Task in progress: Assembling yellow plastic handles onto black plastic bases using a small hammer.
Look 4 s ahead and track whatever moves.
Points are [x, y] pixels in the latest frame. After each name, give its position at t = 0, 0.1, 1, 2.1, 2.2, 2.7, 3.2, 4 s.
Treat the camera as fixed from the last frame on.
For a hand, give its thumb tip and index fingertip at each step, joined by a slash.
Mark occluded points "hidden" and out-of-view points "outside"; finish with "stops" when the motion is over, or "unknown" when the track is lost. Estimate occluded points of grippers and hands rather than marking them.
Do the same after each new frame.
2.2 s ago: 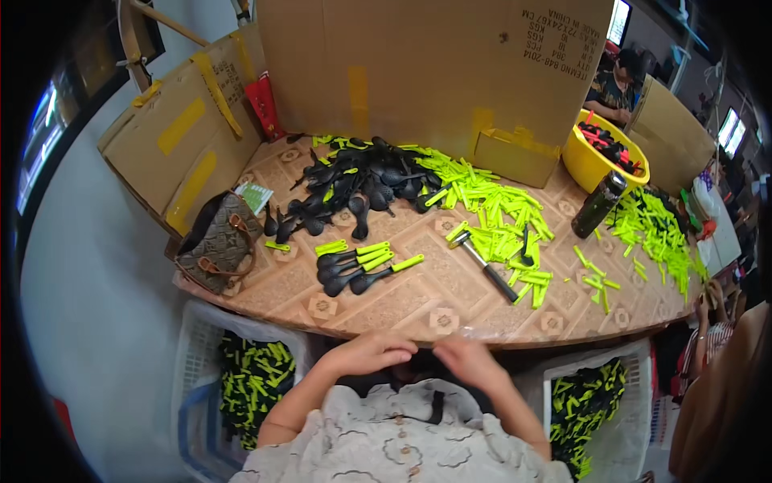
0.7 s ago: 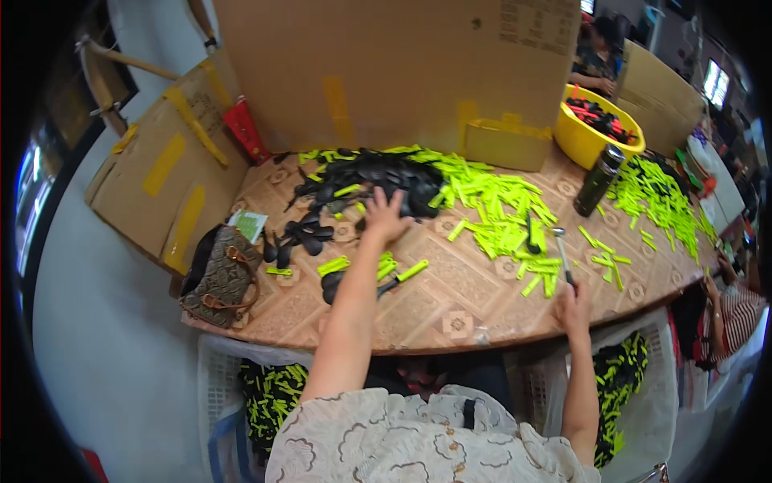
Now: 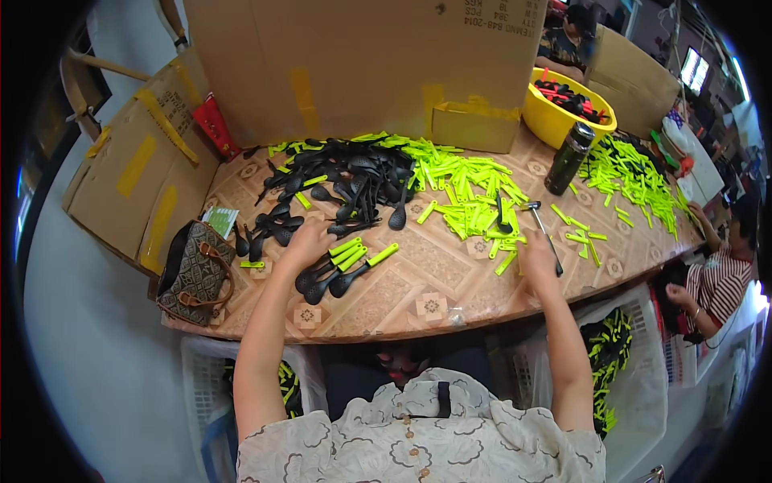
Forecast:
black plastic spoon head: [502, 217] [502, 217] [476, 205] [497, 217] stops
heap of black spoon heads: [362, 181] [362, 181] [362, 181] [362, 181] [362, 181] [362, 181] [358, 179] [377, 207]
left hand: [333, 238]/[329, 225] [339, 254]/[337, 239] [373, 273]/[366, 247] [343, 288]/[342, 268] [341, 290]/[338, 268] [360, 267]/[354, 247] [353, 182]/[334, 164] [285, 208]/[266, 201]
right hand: [518, 246]/[525, 235] [505, 246]/[516, 235] [483, 219]/[479, 203] [500, 220]/[501, 207] [499, 221]/[500, 210] [515, 206]/[516, 197] [499, 237]/[500, 233] [513, 258]/[512, 255]

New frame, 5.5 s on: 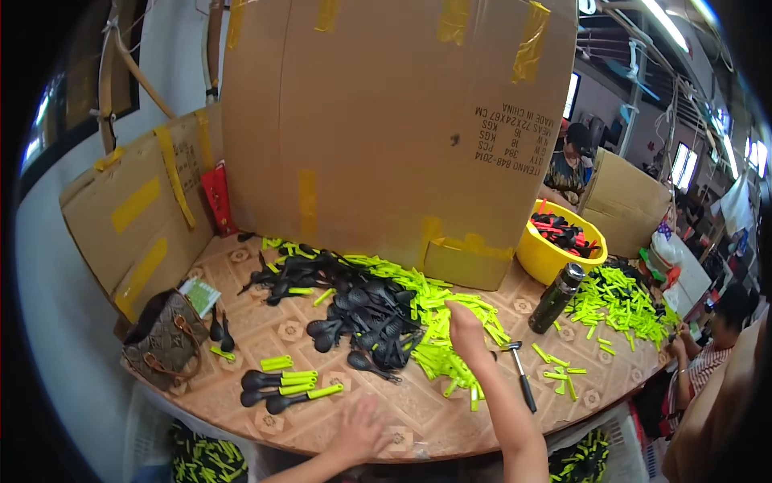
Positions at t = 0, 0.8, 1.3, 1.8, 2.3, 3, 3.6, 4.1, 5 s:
black slotted spoon with yellow handle: [303, 397] [303, 397] [303, 397] [311, 399] hidden hidden [298, 418] stops
yellow plastic handle piece: hidden hidden [391, 370] [434, 388] hidden hidden hidden hidden hidden
left hand: [393, 440]/[387, 415] [396, 436]/[390, 410] [310, 405]/[287, 352] [316, 406]/[305, 372] [309, 402]/[311, 382] [317, 421]/[333, 402] outside outside outside
right hand: [455, 316]/[449, 301] [427, 296]/[425, 296] [404, 370]/[395, 363] [447, 390]/[442, 384] [419, 408]/[416, 399] [371, 411]/[364, 399] outside outside outside

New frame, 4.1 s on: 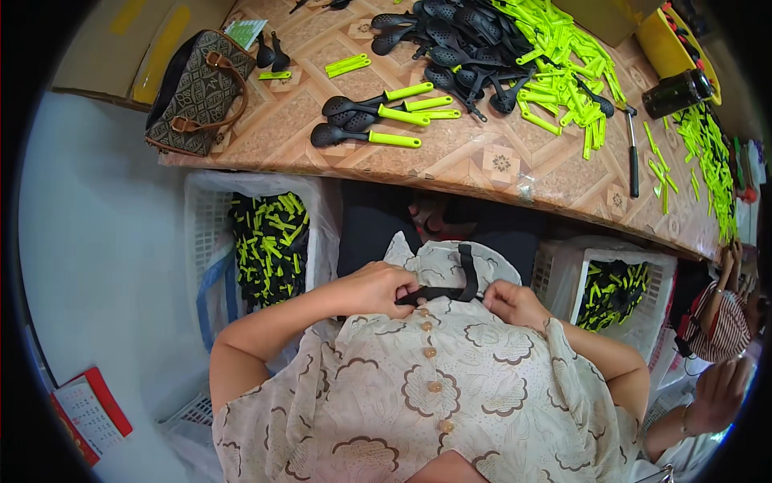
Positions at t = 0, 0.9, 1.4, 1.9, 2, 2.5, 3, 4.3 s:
black slotted spoon with yellow handle: [376, 110] [376, 110] [376, 110] [396, 119] [391, 123] [396, 116] [397, 118] [428, 95]
black slotted spoon with yellow handle: [379, 99] [379, 99] [379, 99] [379, 99] [379, 99] [397, 94] [404, 91] hidden
left hand: [408, 310]/[408, 294] [415, 292]/[422, 283] [419, 259]/[426, 238] [390, 117]/[394, 94] [385, 116]/[391, 91] [394, 104]/[398, 88] [406, 100]/[411, 83] [430, 104]/[432, 84]
right hand: [483, 305]/[487, 303] [488, 298]/[490, 296] [496, 262]/[495, 249] [462, 182]/[463, 168] [448, 153]/[448, 133] [430, 114]/[428, 97] [441, 122]/[439, 109] [473, 112]/[472, 96]

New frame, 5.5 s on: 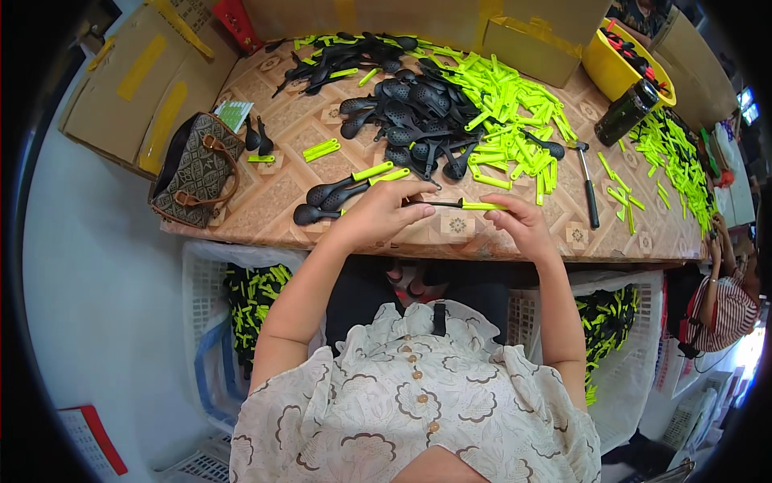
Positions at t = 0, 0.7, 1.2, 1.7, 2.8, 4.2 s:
small hammer with black grip: [587, 182] [586, 179] [532, 212] [491, 228] [464, 246] [442, 241]
black slotted spoon with yellow handle: [456, 205] [439, 215] [436, 217] [434, 217] [429, 184] [429, 184]
black slotted spoon with yellow handle: [330, 215] [330, 215] [330, 215] [330, 215] [341, 214] [396, 229]
left hand: [430, 210]/[433, 184] [424, 234]/[429, 213] [421, 238]/[427, 221] [422, 242]/[429, 224] [348, 224]/[352, 210] [389, 237]/[386, 224]
right hand: [489, 216]/[482, 201] [582, 201]/[592, 186] [542, 243]/[541, 231] [507, 267]/[514, 251] [489, 272]/[493, 255] [465, 271]/[469, 252]

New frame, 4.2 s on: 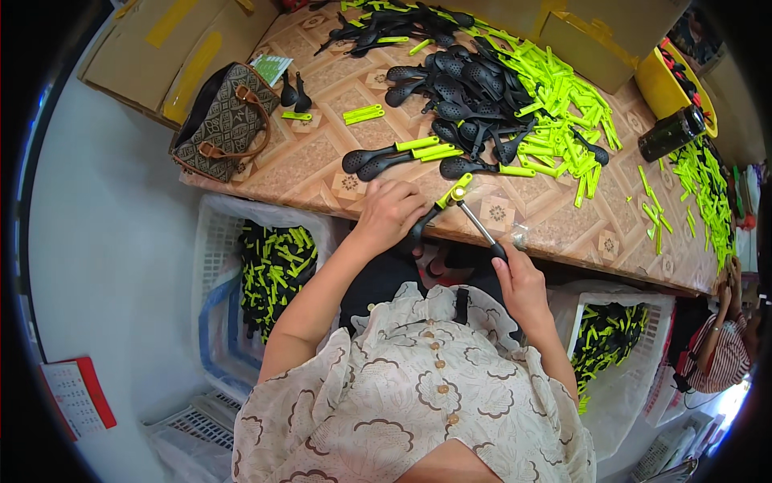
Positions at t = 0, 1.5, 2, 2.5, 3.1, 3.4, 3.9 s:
small hammer with black grip: [480, 227] [510, 227] [532, 218] [481, 232] [585, 206] [586, 196] [590, 206]
black slotted spoon with yellow handle: [437, 208] [446, 201] [442, 195] [437, 189] stops
black slotted spoon with yellow handle: [390, 150] [390, 150] [390, 150] [391, 146] [407, 146] [390, 147] [375, 154]
left hand: [424, 214]/[423, 201] [428, 215]/[440, 201] [422, 201]/[432, 186] [386, 160]/[387, 158] [391, 162]/[398, 149] [384, 166]/[390, 139] [375, 167]/[380, 143]
right hand: [497, 261]/[504, 243] [521, 260]/[530, 245] [535, 257]/[537, 246] [501, 267]/[509, 249] [586, 239]/[596, 224] [593, 219]/[600, 202] [439, 160]/[436, 150]

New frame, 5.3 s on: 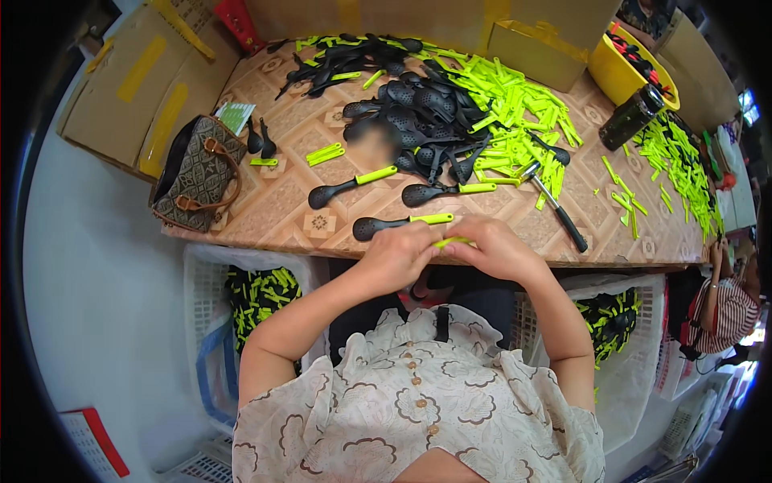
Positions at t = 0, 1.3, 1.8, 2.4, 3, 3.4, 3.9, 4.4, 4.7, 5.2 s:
small hammer with black grip: [556, 206] [553, 198] [490, 242] [501, 243] [487, 234] [558, 214] [409, 202] [404, 182] [392, 191] [393, 189]
black slotted spoon with yellow handle: [402, 223] [402, 223] [402, 223] [402, 223] [405, 208] [381, 208] [328, 183] [328, 181] [324, 180] [323, 174]
black slotted spoon with yellow handle: [433, 246] [435, 224] [427, 227] [429, 225] [409, 224] [380, 219] [332, 191] [332, 189] [329, 185] [329, 180]
left hand: [437, 250]/[440, 239] [431, 240]/[437, 222] [425, 232]/[426, 219] [424, 231]/[428, 217] [401, 234]/[402, 206] [369, 220]/[376, 200] [336, 205]/[327, 185] stops
right hand: [450, 249]/[450, 239] [564, 227]/[570, 223] [503, 277]/[508, 261] [513, 274]/[518, 263] [507, 269]/[509, 259] [565, 245]/[567, 237] [439, 239]/[437, 212] [427, 226]/[429, 193] [421, 226]/[419, 196] [422, 221]/[422, 192]

